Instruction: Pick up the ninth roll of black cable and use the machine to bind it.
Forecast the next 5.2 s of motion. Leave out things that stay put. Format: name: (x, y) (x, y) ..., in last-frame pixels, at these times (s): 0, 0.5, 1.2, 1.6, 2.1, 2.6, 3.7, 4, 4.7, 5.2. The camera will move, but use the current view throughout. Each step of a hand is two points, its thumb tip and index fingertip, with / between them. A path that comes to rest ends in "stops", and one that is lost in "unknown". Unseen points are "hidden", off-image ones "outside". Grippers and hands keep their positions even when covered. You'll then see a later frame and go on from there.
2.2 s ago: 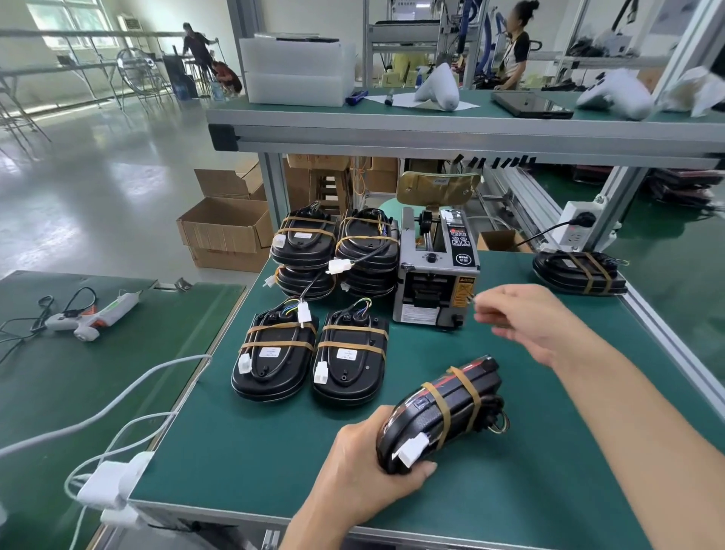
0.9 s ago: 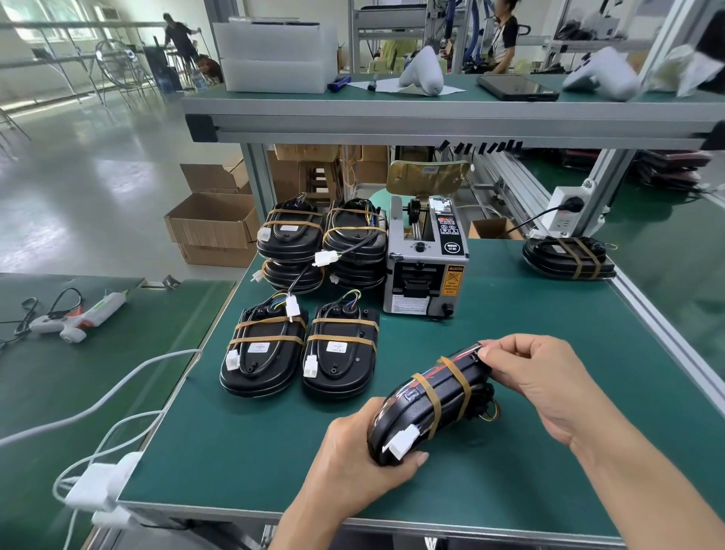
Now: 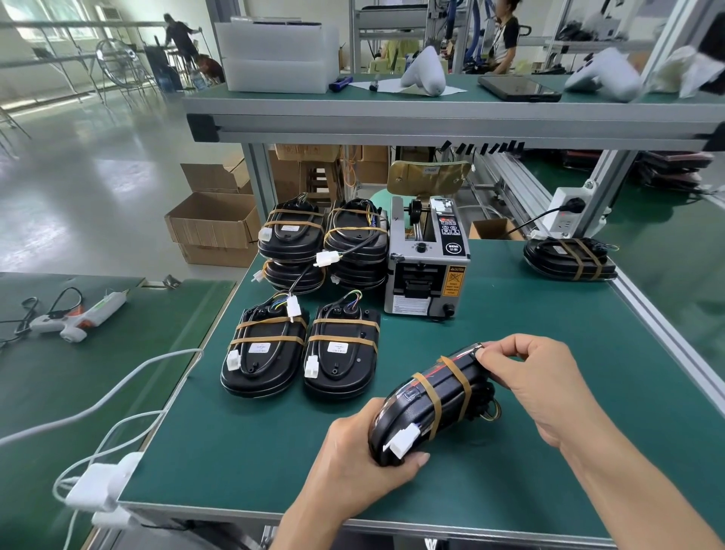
black oval unit with rubber-banded cable: (432, 403) (432, 403) (431, 404) (434, 402) (444, 378) (399, 397) (420, 385) stops
left hand: (420, 456)/(397, 423) (422, 457)/(399, 421) (420, 459)/(399, 421) (420, 459)/(405, 416) (434, 473)/(400, 374) (409, 436)/(393, 386) (407, 429)/(394, 386) (405, 428)/(392, 382) (405, 427)/(391, 384) (405, 428)/(391, 392)
right hand: (476, 355)/(479, 358) (475, 350)/(479, 348) (473, 349)/(474, 354) (485, 344)/(464, 354) (452, 328)/(452, 337) (383, 362)/(391, 360) (421, 279)/(431, 285) (420, 278)/(433, 282) (420, 279)/(431, 283) (476, 294)/(475, 296)

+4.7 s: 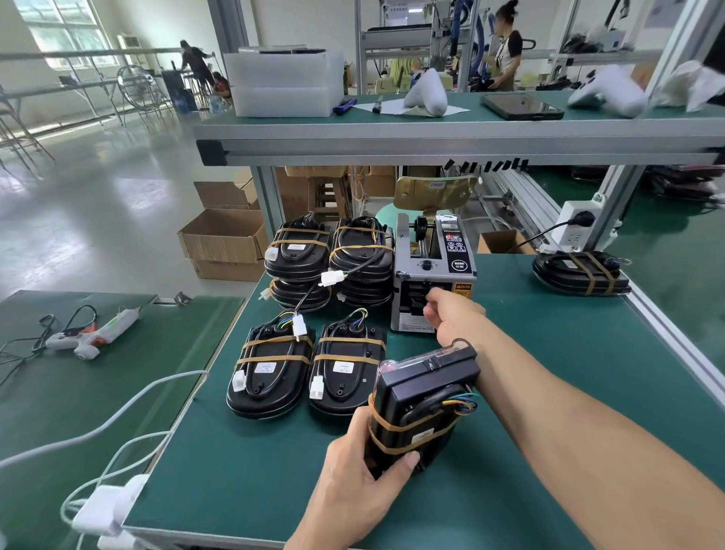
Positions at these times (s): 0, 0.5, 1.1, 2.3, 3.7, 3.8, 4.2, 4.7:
black oval unit with rubber-banded cable: (421, 408) (423, 408) (419, 410) (419, 410) (419, 409) (419, 409) (418, 406) (400, 389)
left hand: (412, 452)/(397, 407) (412, 453)/(397, 414) (411, 455)/(396, 415) (413, 455)/(397, 417) (413, 453)/(397, 413) (413, 453)/(397, 413) (407, 449)/(393, 429) (347, 410)/(388, 421)
right hand: (426, 297)/(437, 300) (481, 316)/(480, 318) (443, 361)/(445, 371) (442, 363)/(443, 372) (441, 354)/(450, 344) (441, 354)/(449, 343) (467, 344)/(460, 325) (428, 365)/(414, 361)

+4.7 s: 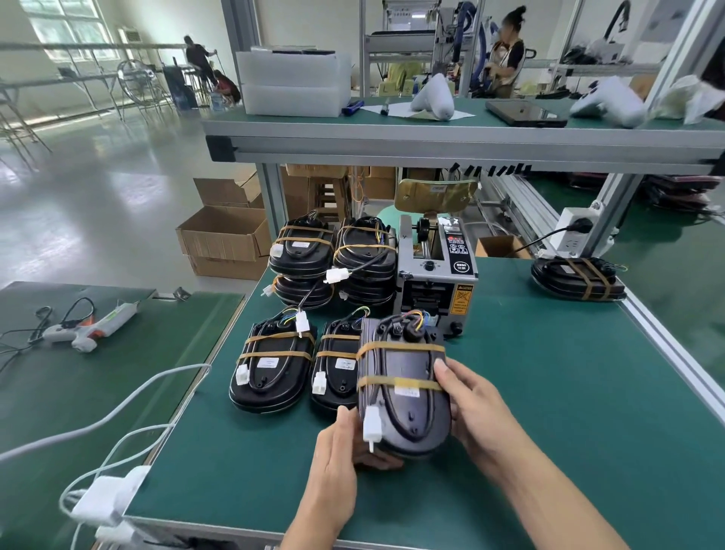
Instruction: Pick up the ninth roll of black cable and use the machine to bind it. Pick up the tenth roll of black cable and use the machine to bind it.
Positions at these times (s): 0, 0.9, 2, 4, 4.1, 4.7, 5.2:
black oval unit with rubber-banded cable: (402, 386) (344, 354) (354, 369) stops
black oval unit with rubber-banded cable: (578, 279) (578, 279) (578, 279) (582, 277) (584, 280) (566, 354) (490, 394)
left hand: (350, 405)/(389, 417) (387, 459)/(390, 471) (390, 463)/(395, 475) unknown
right hand: (430, 362)/(416, 359) (369, 327)/(372, 340) (369, 336)/(382, 345) (562, 277)/(561, 283) (565, 282)/(563, 287) (557, 416)/(548, 405) (493, 456)/(490, 433)

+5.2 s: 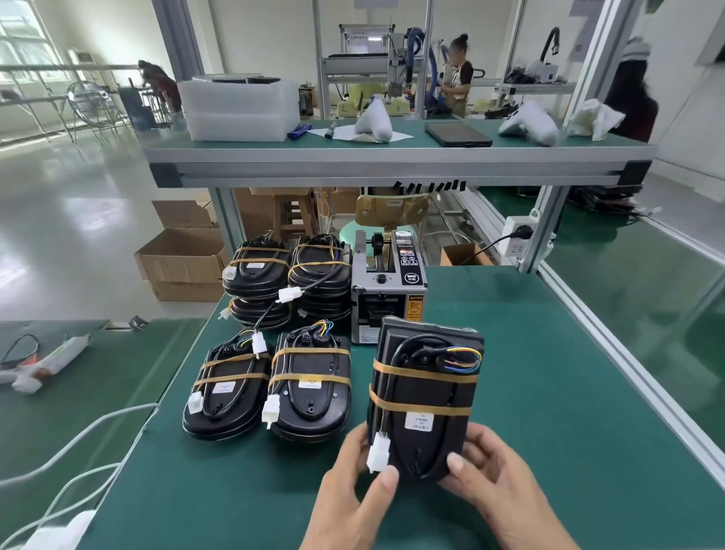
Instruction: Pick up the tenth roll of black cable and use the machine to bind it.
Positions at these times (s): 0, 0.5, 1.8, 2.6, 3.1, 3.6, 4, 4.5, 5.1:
black oval unit with rubber-banded cable: (425, 399) (448, 420) (404, 430) (399, 431) (394, 434) (391, 440) (387, 444) (394, 436) (385, 451)
left hand: (392, 478)/(386, 420) (361, 450)/(355, 407) (382, 456)/(381, 421) (384, 463)/(376, 421) (384, 463)/(376, 422) (388, 470)/(378, 424) (389, 465)/(377, 423) (387, 461)/(379, 425) (385, 454)/(379, 423)
right hand: (443, 458)/(443, 436) (513, 430)/(494, 393) (462, 411)/(435, 377) (393, 317)/(386, 326) (393, 316)/(387, 313) (388, 310)/(396, 309) (384, 307)/(398, 313) (387, 321)/(388, 331) (381, 437)/(381, 443)

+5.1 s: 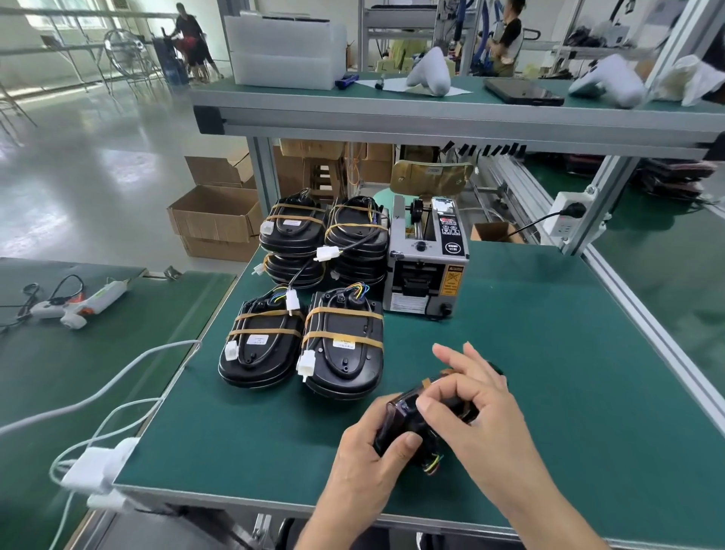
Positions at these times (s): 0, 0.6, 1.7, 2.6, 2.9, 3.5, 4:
right hand: (417, 402)/(418, 407) (415, 402)/(418, 415) (407, 404)/(420, 398) (433, 284)/(426, 283) (426, 285)/(429, 282) (418, 283)/(431, 283) (417, 277)/(427, 282)

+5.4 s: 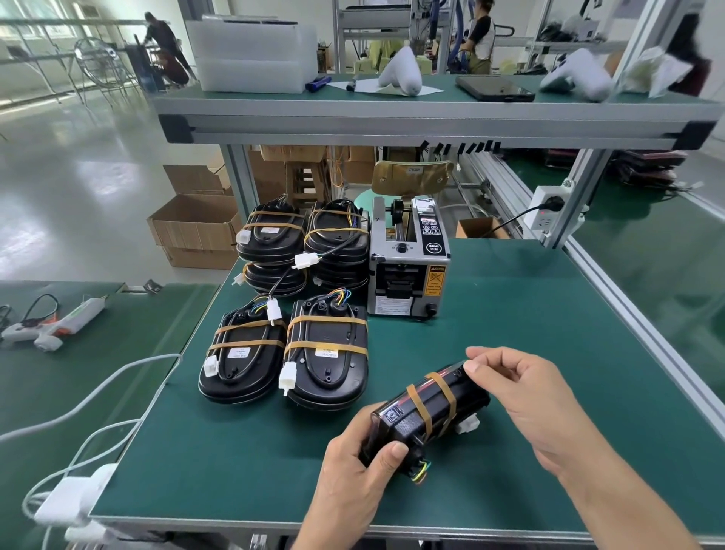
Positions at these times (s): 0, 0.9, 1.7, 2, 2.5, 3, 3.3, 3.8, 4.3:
right hand: (465, 367)/(467, 375) (465, 369)/(465, 375) (462, 371)/(464, 375) (460, 370)/(462, 372) (458, 373)/(463, 369) (459, 371)/(468, 364) (460, 373)/(466, 356) (453, 372)/(455, 355) (471, 365)/(455, 355)

